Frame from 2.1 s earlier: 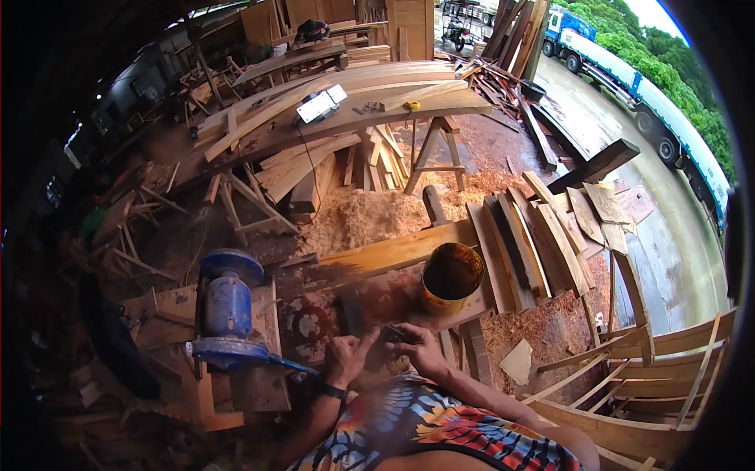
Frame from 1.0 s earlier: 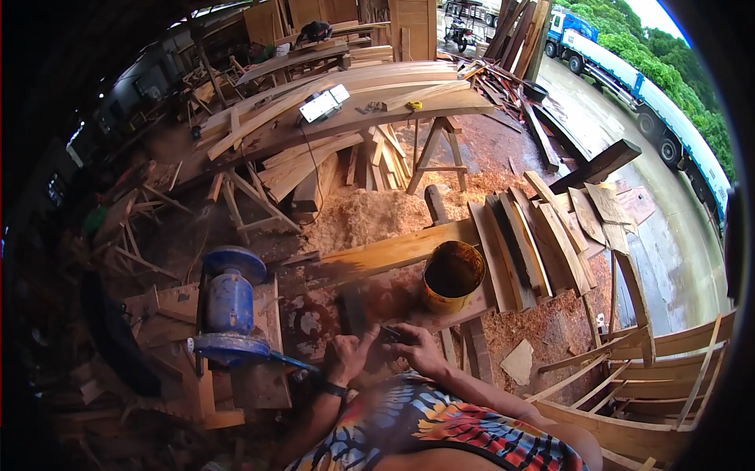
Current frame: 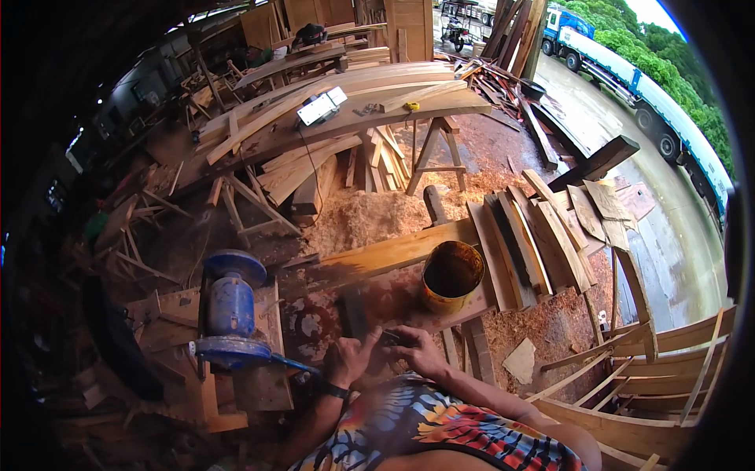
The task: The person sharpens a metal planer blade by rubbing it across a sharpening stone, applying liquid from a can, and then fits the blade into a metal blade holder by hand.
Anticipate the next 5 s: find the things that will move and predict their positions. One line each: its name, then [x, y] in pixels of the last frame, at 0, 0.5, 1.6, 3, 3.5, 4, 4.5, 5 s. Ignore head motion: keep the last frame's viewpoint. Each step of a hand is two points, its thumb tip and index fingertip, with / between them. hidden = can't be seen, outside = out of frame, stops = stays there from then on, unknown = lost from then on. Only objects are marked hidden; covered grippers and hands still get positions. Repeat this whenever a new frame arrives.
left hand: [378, 330]/[359, 355] [375, 329]/[360, 355] [390, 348]/[372, 327] [376, 331]/[370, 320] [376, 330]/[363, 319] [376, 330]/[364, 319] stops
right hand: [388, 349]/[385, 337] [387, 351]/[384, 337] [391, 340]/[391, 328] [383, 347]/[381, 319] stops

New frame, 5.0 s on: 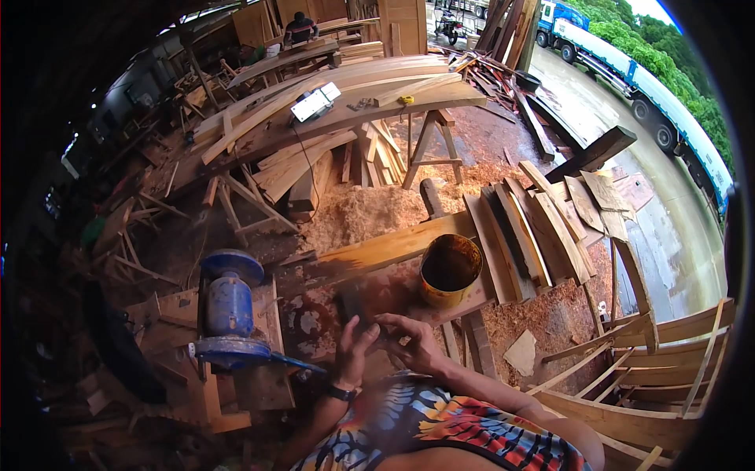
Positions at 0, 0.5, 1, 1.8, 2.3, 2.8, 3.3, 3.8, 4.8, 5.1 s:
dark metal blade holder: [382, 336] [369, 328] [368, 337] [373, 337] [393, 315] [391, 324] [378, 339] [378, 330] [388, 320] [377, 315]
left hand: [369, 328]/[359, 316] [373, 348]/[354, 305] [375, 362]/[349, 308] [370, 362]/[355, 307] [380, 329]/[369, 320] [379, 336]/[379, 344] [384, 337]/[388, 324] [383, 346]/[365, 320] [387, 336]/[379, 302] [384, 334]/[367, 300]
right hand: [384, 344]/[382, 319] [389, 351]/[377, 330] [389, 357]/[375, 339] [395, 347]/[387, 317] [386, 326]/[382, 314] [396, 323]/[388, 314] [383, 341]/[368, 318] [383, 335]/[392, 339] [394, 322]/[394, 330] [384, 317]/[387, 325]

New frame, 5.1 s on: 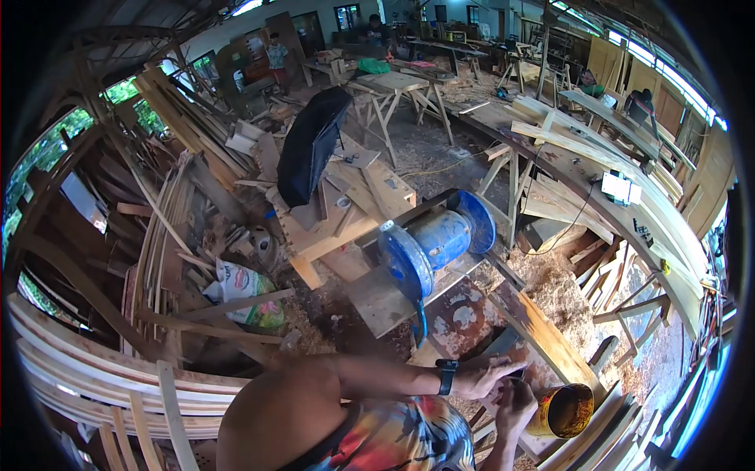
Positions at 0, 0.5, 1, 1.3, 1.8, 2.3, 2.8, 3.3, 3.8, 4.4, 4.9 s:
dark metal blade holder: [514, 376] [513, 378] [514, 365] [515, 363] [516, 392] [518, 388] [519, 375] [517, 362] [511, 355] [509, 354] [514, 372]
left hand: [498, 389]/[526, 362] [495, 376]/[526, 361] [500, 369]/[529, 351] [508, 371]/[528, 355] [504, 393]/[532, 376] [505, 398]/[537, 376] [510, 382]/[530, 359] [512, 372]/[524, 346] [512, 363]/[516, 340] [507, 364]/[514, 346] [512, 383]/[516, 368]
right hand: [515, 383]/[508, 388] [522, 383]/[516, 382] [511, 388]/[525, 379] [513, 390]/[518, 384] [512, 387]/[502, 375] [521, 399]/[512, 395] [502, 387]/[498, 393] [508, 383]/[509, 379] [499, 386]/[503, 380] [505, 387]/[515, 373] [503, 391]/[509, 383]

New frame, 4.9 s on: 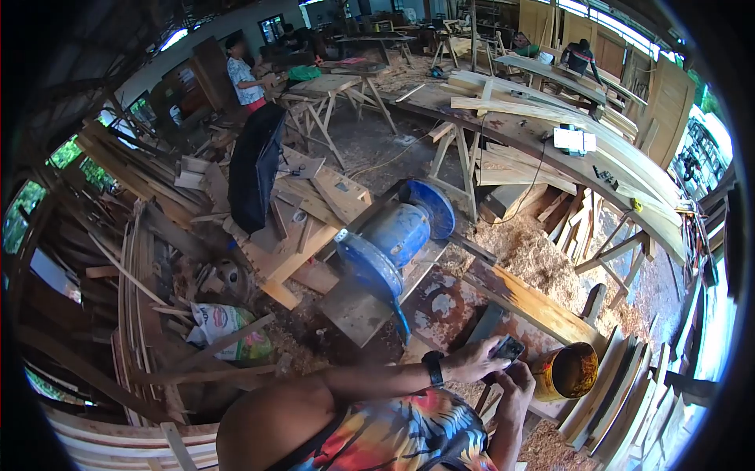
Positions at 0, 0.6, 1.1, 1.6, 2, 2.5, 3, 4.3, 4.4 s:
dark metal blade holder: [506, 351] [514, 362] [506, 354] [492, 362] [491, 364] [482, 362] [485, 365] stops
left hand: [507, 363]/[508, 346] [502, 371]/[509, 363] [497, 343]/[508, 340] [494, 348]/[504, 351] [487, 345]/[500, 351] [481, 363]/[492, 360] [493, 363]/[497, 359] [490, 349]/[500, 355] [493, 349]/[501, 356]
right hand: [500, 372]/[504, 362] [510, 372]/[517, 364] [494, 372]/[517, 351] [480, 396]/[529, 339] [479, 389]/[527, 343] [486, 389]/[543, 346] [485, 389]/[539, 347] [481, 392]/[529, 351] [481, 392]/[529, 350]

